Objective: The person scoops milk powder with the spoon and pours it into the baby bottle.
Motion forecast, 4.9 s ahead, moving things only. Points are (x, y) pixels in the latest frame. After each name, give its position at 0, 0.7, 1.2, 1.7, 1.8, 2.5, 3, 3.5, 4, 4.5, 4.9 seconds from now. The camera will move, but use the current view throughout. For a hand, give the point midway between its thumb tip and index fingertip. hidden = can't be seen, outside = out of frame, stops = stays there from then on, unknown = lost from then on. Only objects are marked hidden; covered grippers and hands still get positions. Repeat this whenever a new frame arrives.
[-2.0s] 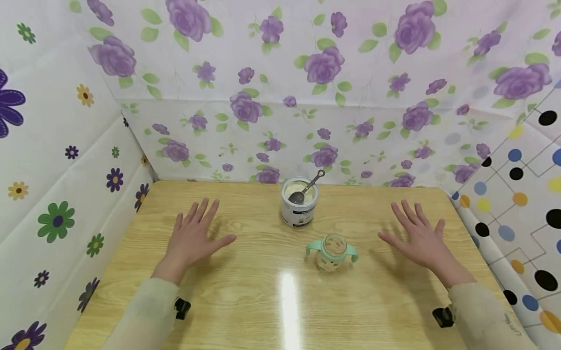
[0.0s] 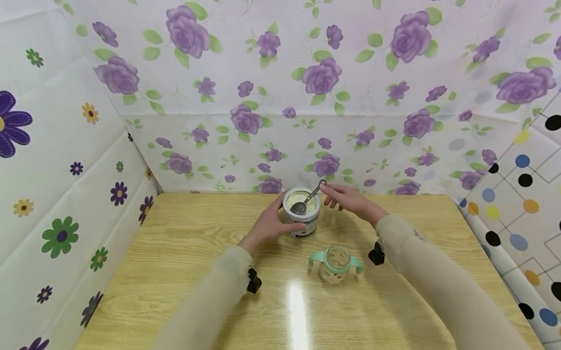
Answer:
dark metal spoon: (308, 199) (308, 198) (309, 195) (307, 196) (307, 196) (314, 186) (310, 191) (308, 197) (310, 199) (314, 198) (316, 193)
right hand: (317, 187) (311, 183) (311, 175) (309, 178) (309, 179) (315, 179) (308, 184) (307, 191) (312, 189) (321, 187) (327, 184)

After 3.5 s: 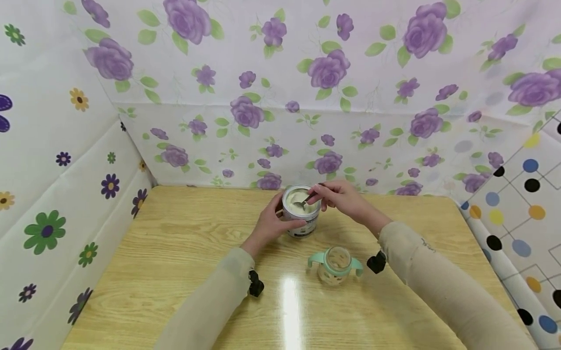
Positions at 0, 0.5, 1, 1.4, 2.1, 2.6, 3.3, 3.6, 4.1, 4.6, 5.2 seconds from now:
right hand: (308, 190) (314, 187) (323, 186) stops

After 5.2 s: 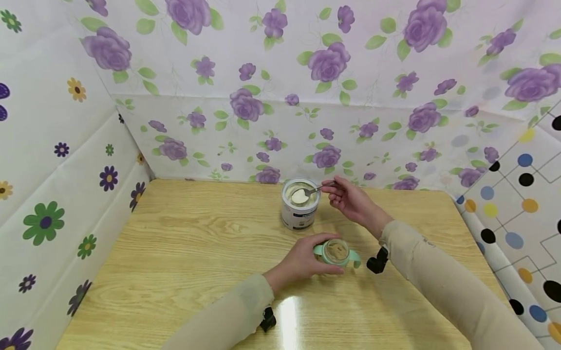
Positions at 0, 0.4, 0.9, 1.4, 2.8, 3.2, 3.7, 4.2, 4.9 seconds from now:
dark metal spoon: (315, 191) (325, 186) (352, 207) (357, 232) (350, 238) (350, 239) (349, 238) (348, 242) (348, 243)
right hand: (325, 179) (337, 175) (365, 194) (372, 216) (356, 220) (356, 219) (354, 219) (351, 230) (351, 231)

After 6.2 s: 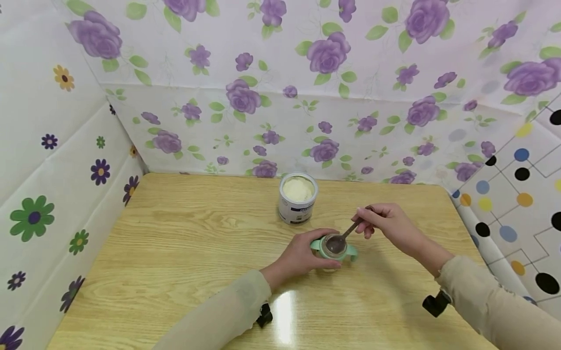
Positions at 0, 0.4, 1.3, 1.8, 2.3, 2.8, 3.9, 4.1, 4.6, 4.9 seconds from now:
dark metal spoon: (348, 231) (348, 233) (349, 233) (349, 234) (352, 230) (335, 182) (312, 192) (311, 195) (312, 193) (313, 190)
left hand: (335, 246) (336, 246) (290, 199) (287, 186) (290, 190) stops
right hand: (351, 214) (351, 215) (350, 217) (350, 219) (357, 212) (342, 172) (315, 186) (314, 188) (316, 185) (320, 182)

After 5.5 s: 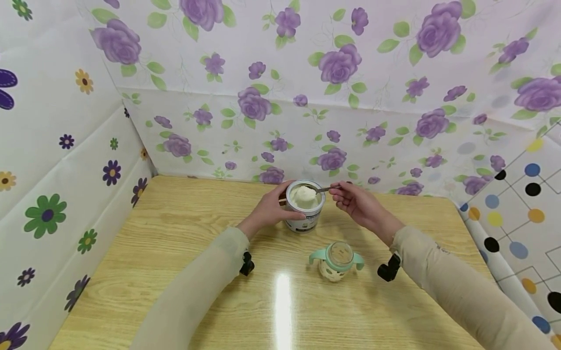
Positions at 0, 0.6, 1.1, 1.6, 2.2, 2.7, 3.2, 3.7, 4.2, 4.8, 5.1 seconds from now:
dark metal spoon: (323, 190) (323, 193) (323, 193) (324, 193) (325, 192) (325, 193) (323, 193) (323, 193) (343, 189) (365, 227) (364, 238)
left hand: (298, 197) (298, 197) (298, 197) (298, 197) (283, 193) (303, 233) (335, 249) (340, 256) stops
right hand: (332, 184) (331, 186) (331, 187) (332, 186) (332, 186) (332, 186) (330, 186) (331, 185) (354, 183) (378, 216) (376, 227)

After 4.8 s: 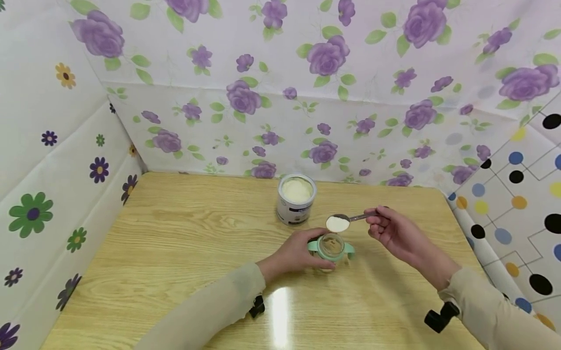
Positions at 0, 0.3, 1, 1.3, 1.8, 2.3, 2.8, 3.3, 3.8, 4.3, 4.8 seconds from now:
dark metal spoon: (355, 219) (355, 229) (351, 235) (351, 236) (349, 239) (348, 239) (349, 242) (350, 242) (353, 234) stops
right hand: (368, 208) (366, 218) (362, 226) (362, 228) (354, 231) (351, 233) (353, 236) (355, 235) (360, 222) (363, 221) (366, 219)

